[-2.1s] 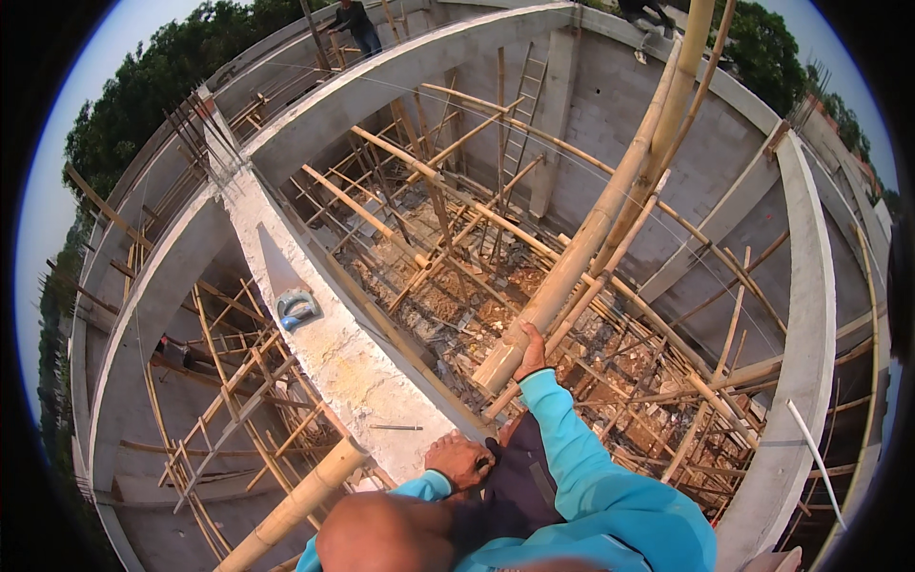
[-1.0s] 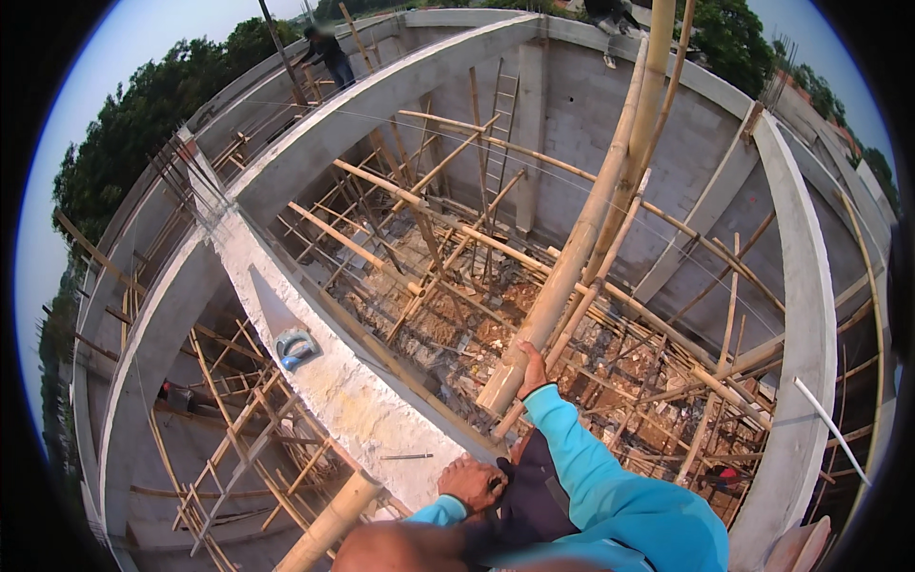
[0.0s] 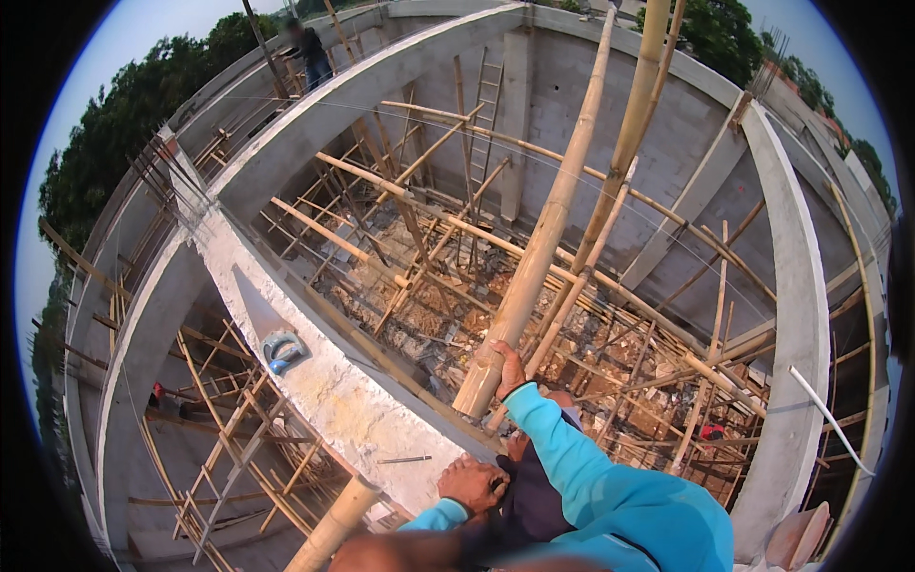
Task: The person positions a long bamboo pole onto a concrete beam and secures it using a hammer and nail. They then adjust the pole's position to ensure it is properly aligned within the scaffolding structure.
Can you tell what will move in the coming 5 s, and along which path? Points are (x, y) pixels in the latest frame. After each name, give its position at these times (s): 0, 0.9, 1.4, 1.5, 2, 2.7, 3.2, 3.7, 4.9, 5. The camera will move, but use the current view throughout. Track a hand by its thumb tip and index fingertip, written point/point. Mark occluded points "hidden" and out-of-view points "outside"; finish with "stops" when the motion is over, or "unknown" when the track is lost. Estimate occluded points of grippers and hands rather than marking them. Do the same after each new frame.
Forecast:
long thick bamboo pole: (550, 225) (531, 241) (527, 215) (525, 216) (527, 199) (504, 220) (492, 236) (486, 281) (462, 252) (467, 249)
left hand: (504, 486)/(503, 476) (507, 474)/(502, 471) (506, 477)/(503, 473) (503, 479)/(500, 475) (503, 485)/(502, 478) (504, 484)/(504, 477) (504, 485)/(504, 478) (502, 490)/(504, 483) (455, 516)/(455, 502) (449, 518)/(449, 505)
right hand: (495, 340)/(484, 344) (507, 331)/(493, 334) (499, 333)/(484, 336) (497, 335)/(485, 338) (498, 343)/(486, 345) (480, 370)/(468, 373) (468, 387)/(460, 388) (471, 391)/(462, 395) (435, 434)/(421, 439) (436, 430)/(421, 434)

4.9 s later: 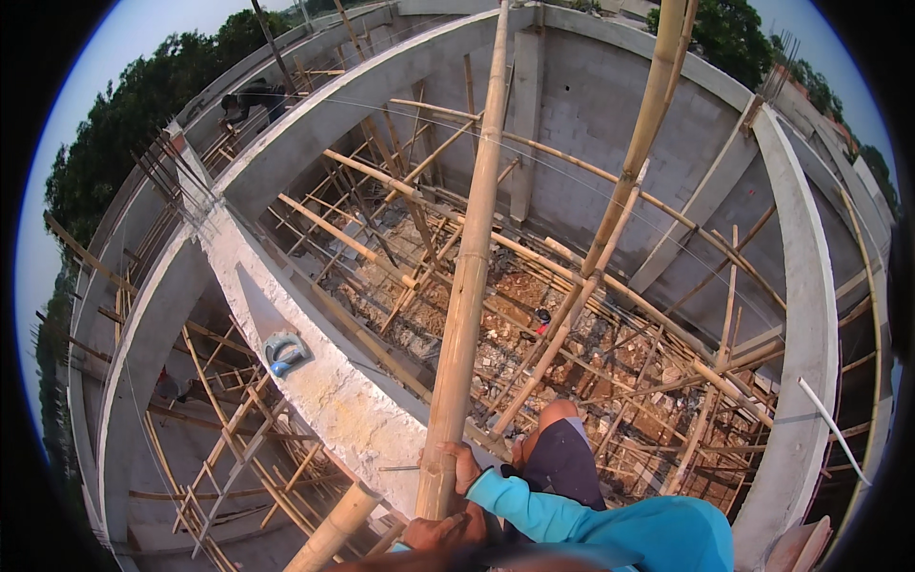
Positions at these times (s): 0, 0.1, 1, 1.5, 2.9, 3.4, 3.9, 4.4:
long thick bamboo pole: (473, 257) (479, 254) (515, 243) (538, 244) (564, 231) (557, 228) (538, 257) (518, 298)
left hand: (457, 525)/(457, 512) (450, 527)/(451, 514) (481, 460)/(442, 431) (481, 456)/(461, 425) (493, 417)/(469, 388) (485, 412)/(465, 388) (481, 407)/(461, 381) (463, 390)/(467, 379)
right hand: (439, 443)/(425, 447) (441, 440)/(425, 443) (461, 393)/(461, 399) (488, 379)/(472, 383) (503, 342)/(500, 345) (495, 339)/(495, 342) (492, 336)/(490, 339) (490, 334)/(488, 333)

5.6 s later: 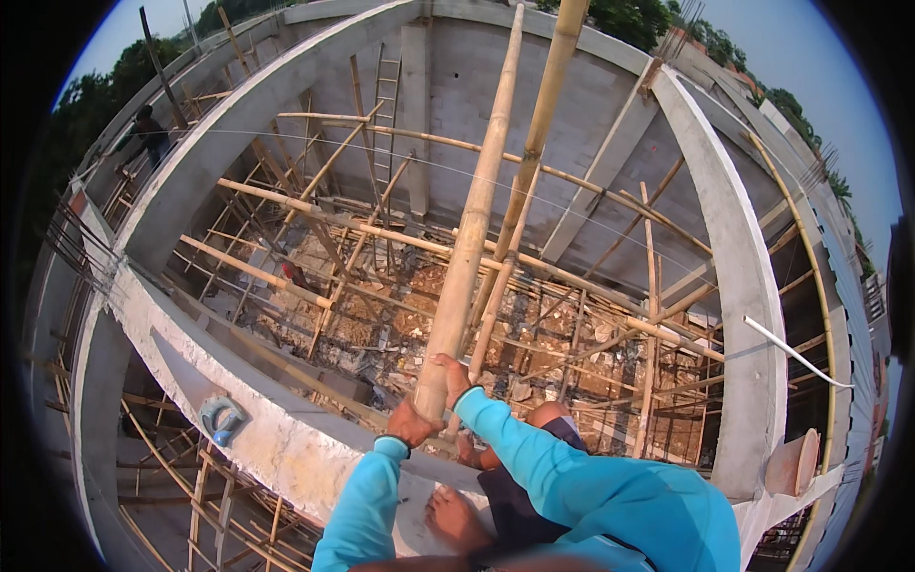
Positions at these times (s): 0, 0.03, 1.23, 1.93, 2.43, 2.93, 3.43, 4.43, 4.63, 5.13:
left hand: (442, 425)/(423, 403) (442, 424)/(423, 402) (438, 420)/(407, 393) (441, 428)/(410, 403) (430, 424)/(401, 402) (424, 423)/(395, 398) (420, 421)/(392, 399) (421, 422)/(394, 396) (420, 423)/(393, 397) (420, 431)/(393, 403)
right hand: (433, 356)/(428, 359) (433, 356)/(428, 359) (430, 349)/(421, 353) (442, 355)/(428, 360) (432, 352)/(418, 357) (425, 349)/(415, 354) (419, 350)/(409, 354) (421, 350)/(413, 352) (421, 349)/(413, 352) (420, 357)/(411, 361)

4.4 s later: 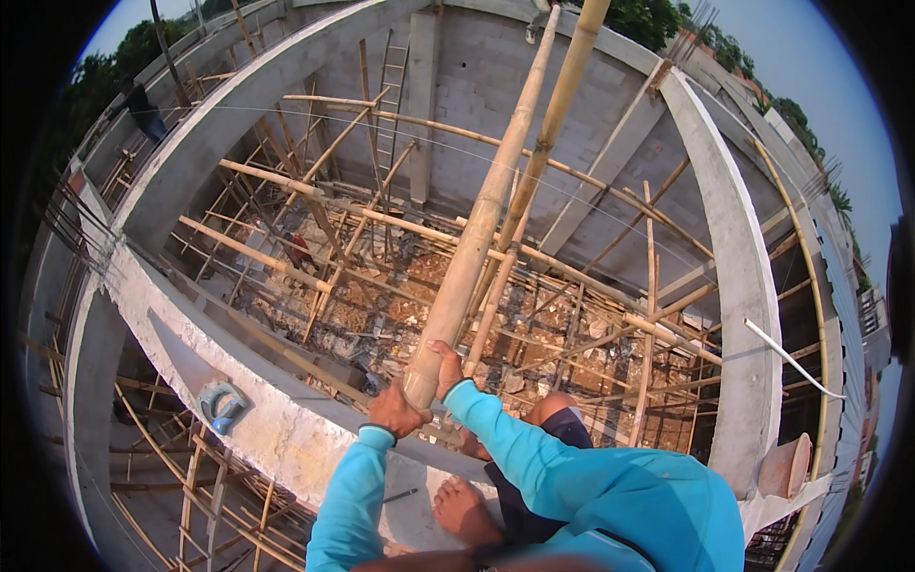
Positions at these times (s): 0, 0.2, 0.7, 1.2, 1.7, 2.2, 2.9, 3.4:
long thick bamboo pole: (490, 204) (487, 204) (487, 214) (476, 226) (476, 244) (445, 312) (454, 281) (483, 245)
left hand: (429, 415)/(401, 389) (429, 416)/(400, 390) (428, 425)/(401, 396) (407, 452)/(382, 419) (418, 445)/(394, 413) (398, 398)/(386, 395) (421, 432)/(393, 413) (426, 417)/(395, 387)
right hand: (430, 342)/(421, 345) (430, 342)/(421, 344) (430, 350)/(419, 354) (410, 376)/(400, 379) (422, 370)/(412, 371) (426, 360)/(412, 361) (419, 361)/(408, 359) (421, 369)/(414, 371)

